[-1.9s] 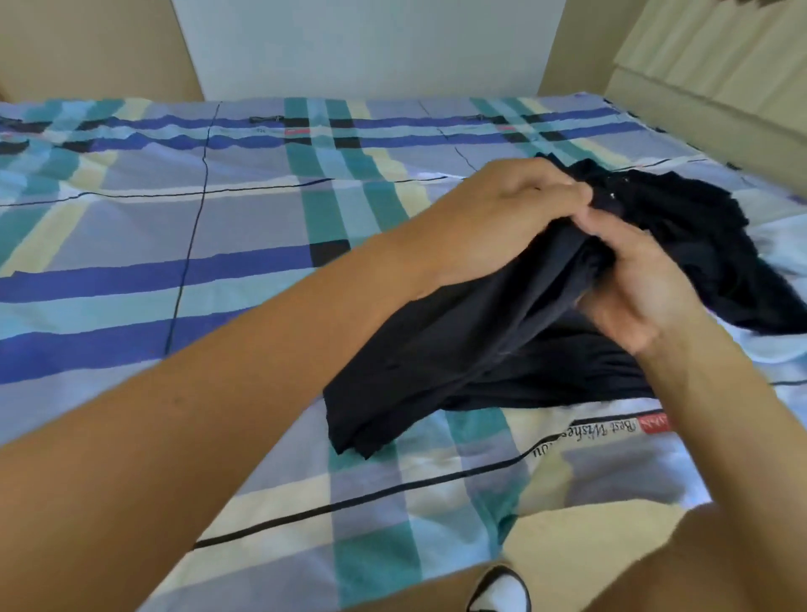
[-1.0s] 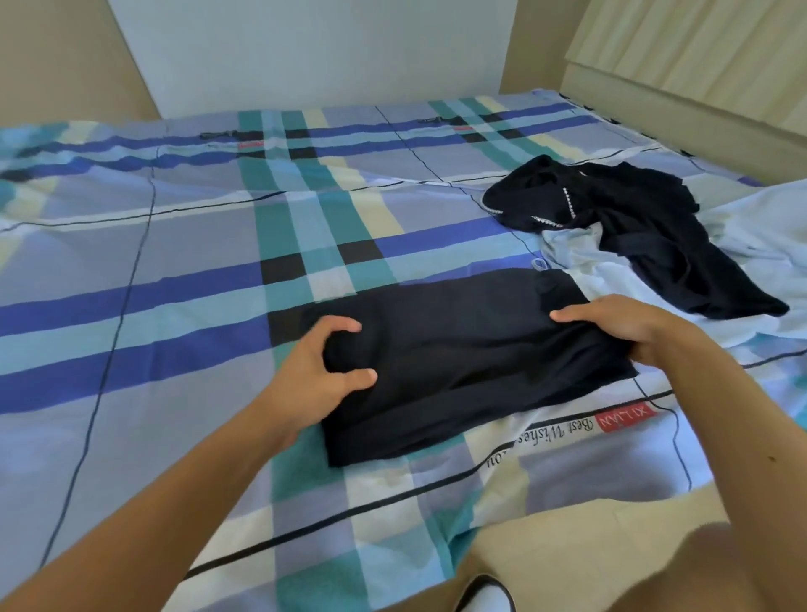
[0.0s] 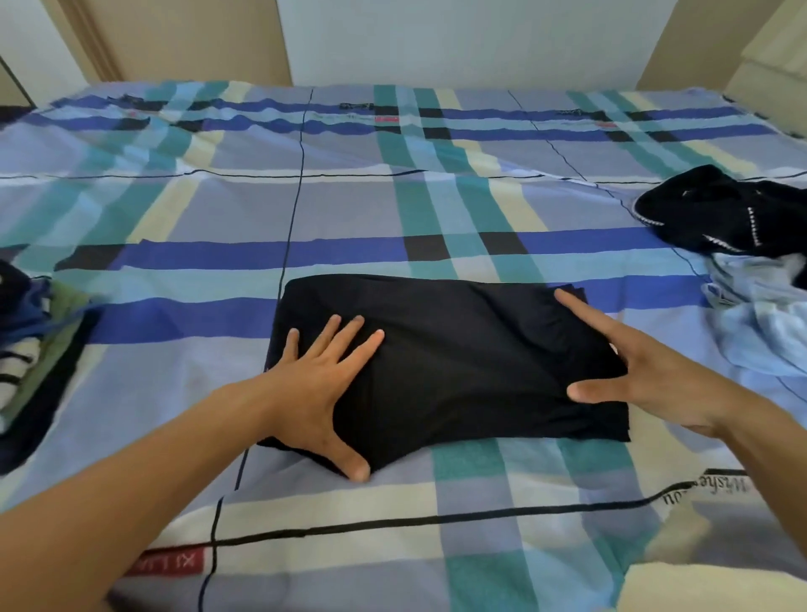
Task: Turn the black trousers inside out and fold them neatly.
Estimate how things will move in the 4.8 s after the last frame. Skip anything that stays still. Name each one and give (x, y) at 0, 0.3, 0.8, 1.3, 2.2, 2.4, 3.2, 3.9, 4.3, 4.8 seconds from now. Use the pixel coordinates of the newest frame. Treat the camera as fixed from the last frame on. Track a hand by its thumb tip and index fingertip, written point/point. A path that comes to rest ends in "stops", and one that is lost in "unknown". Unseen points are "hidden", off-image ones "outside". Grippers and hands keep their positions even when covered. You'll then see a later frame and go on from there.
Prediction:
black trousers: (448, 363) (440, 362) (374, 356) (328, 356) (354, 371) (358, 370) (327, 383) (60, 267) outside outside
left hand: (365, 473)/(380, 331) (461, 415)/(470, 344) (360, 205)/(396, 250) (281, 292)/(280, 240) (430, 303)/(415, 309) (429, 284)/(411, 297) (370, 316)/(336, 296) (61, 245)/(92, 217) outside outside
right hand: (564, 400)/(551, 297) (557, 395)/(539, 323) (433, 287)/(426, 167) (339, 335)/(356, 284) (414, 403)/(436, 423) (418, 411)/(447, 433) (414, 385)/(434, 372) (206, 244)/(181, 225) outside outside

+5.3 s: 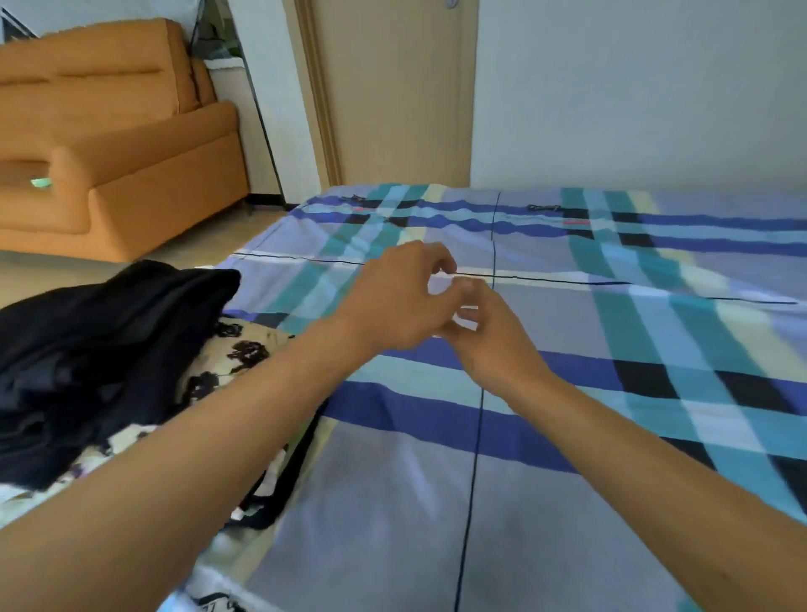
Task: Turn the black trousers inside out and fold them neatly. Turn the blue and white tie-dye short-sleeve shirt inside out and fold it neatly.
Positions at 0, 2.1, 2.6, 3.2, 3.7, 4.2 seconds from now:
blue and white tie-dye garment: hidden outside (710, 465) outside outside outside
right hand: (426, 313)/(444, 278) (679, 468)/(669, 395) outside/(805, 493) (795, 321)/(780, 292) (712, 492)/(684, 430) outside/(793, 389)

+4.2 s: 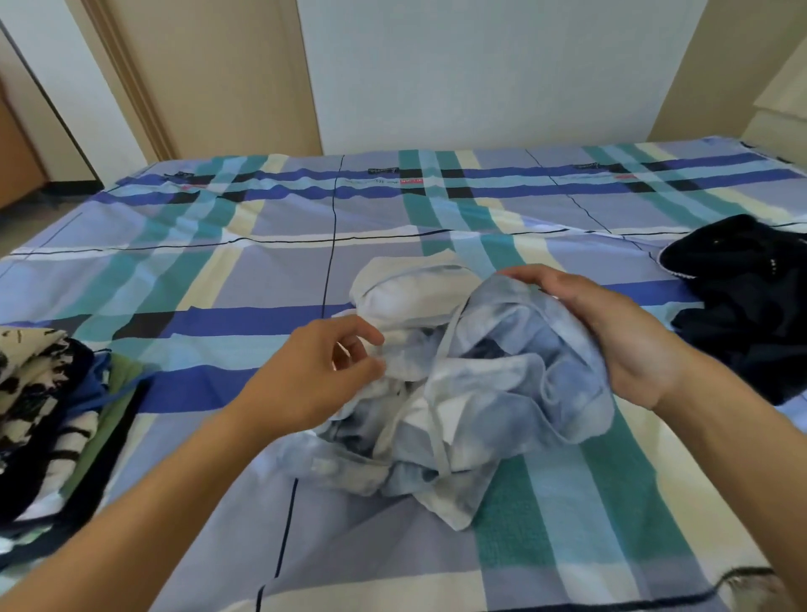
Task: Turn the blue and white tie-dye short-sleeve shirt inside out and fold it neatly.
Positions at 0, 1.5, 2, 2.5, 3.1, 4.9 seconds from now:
blue and white tie-dye garment: (454, 385) (447, 396) (462, 395) (451, 396) (469, 403) (416, 381)
left hand: (383, 362)/(387, 342) (429, 390)/(399, 329) (404, 350)/(424, 336) (409, 424)/(392, 331) (429, 346)/(446, 347) (373, 342)/(399, 353)
right hand: (536, 278)/(496, 282) (453, 346)/(444, 338) (506, 346)/(510, 317) (507, 341)/(493, 349) (522, 342)/(519, 293) (476, 305)/(479, 306)

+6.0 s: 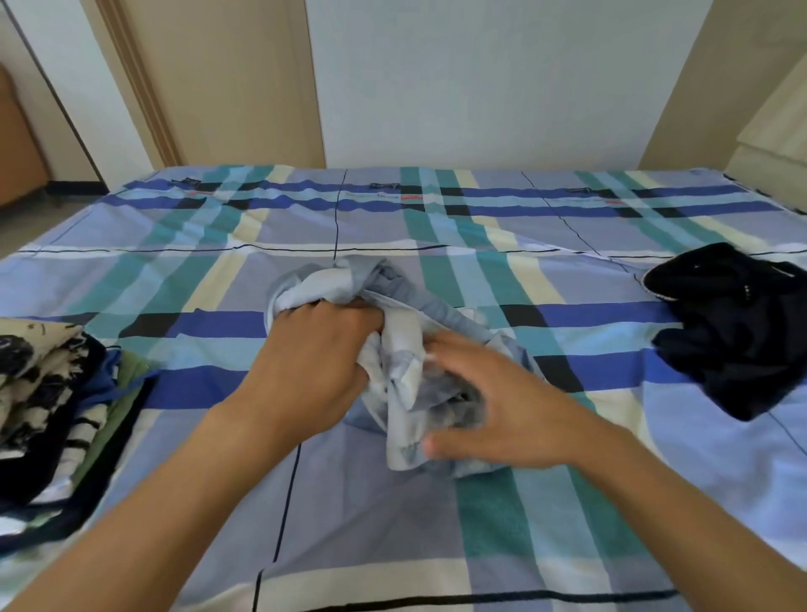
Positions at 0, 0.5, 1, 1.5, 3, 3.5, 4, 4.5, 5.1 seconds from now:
blue and white tie-dye garment: (397, 366) (425, 403) (424, 400) (440, 255) (495, 61) (458, 89) outside outside outside
left hand: (352, 360)/(369, 357) (361, 423)/(384, 403) (472, 422)/(444, 356) (341, 59)/(347, 92) outside outside unknown
right hand: (415, 431)/(397, 367) (504, 366)/(497, 345) (485, 406)/(513, 370) (632, 167)/(590, 112) outside (544, 51)/(558, 58) unknown

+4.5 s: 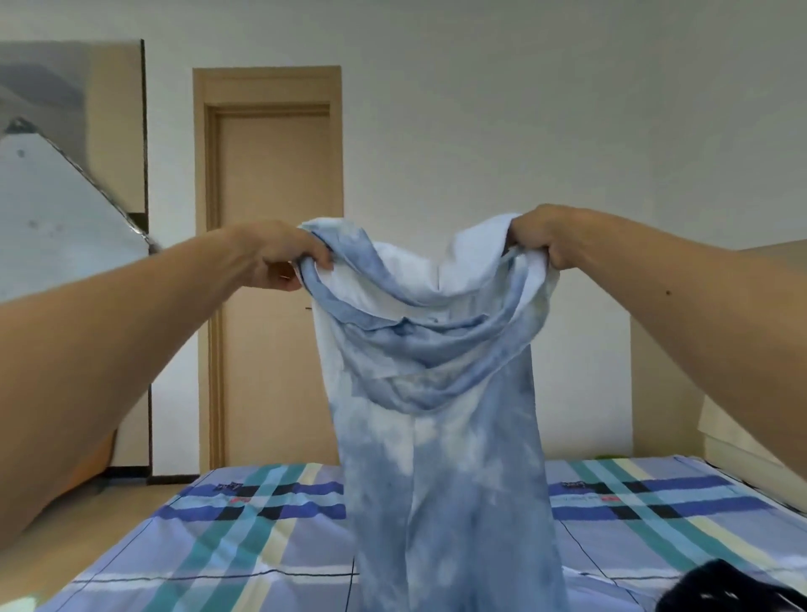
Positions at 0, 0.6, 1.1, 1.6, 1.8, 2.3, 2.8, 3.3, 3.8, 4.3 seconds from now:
blue and white tie-dye garment: (435, 410) (436, 460) (393, 467) (387, 540) (384, 571) outside outside outside outside outside
left hand: (328, 273)/(328, 259) (367, 309)/(371, 311) (289, 298)/(296, 307) (275, 382)/(257, 400) (296, 428)/(284, 430) (286, 503)/(284, 514) outside outside outside outside
right hand: (502, 250)/(505, 263) (422, 302)/(446, 295) (493, 384)/(492, 377) (516, 382)/(504, 388) (501, 400)/(494, 402) (514, 512)/(538, 513) outside outside outside outside

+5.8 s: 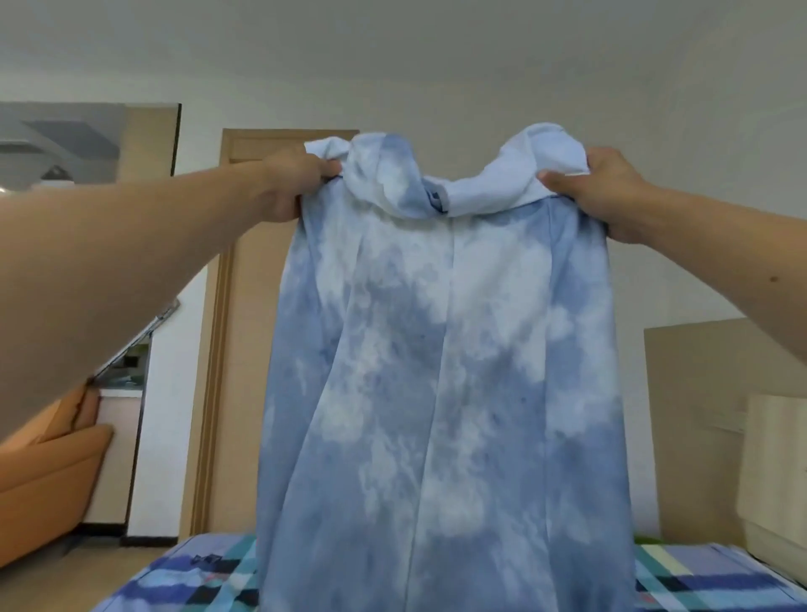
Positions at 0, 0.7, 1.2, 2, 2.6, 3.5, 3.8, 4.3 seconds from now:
blue and white tie-dye garment: (441, 379) (426, 341) (451, 418) outside outside outside (419, 425) (424, 344)
left hand: (343, 181)/(356, 182) (334, 156)/(330, 156) (324, 258)/(342, 250) outside (357, 565)/(358, 578) (362, 553)/(371, 537) (362, 270)/(359, 258) (362, 141)/(371, 134)
right hand: (533, 169)/(538, 169) (525, 157)/(527, 160) (547, 255)/(553, 253) outside (482, 570)/(494, 565) outside/(427, 595) (424, 267)/(432, 270) (440, 164)/(446, 162)

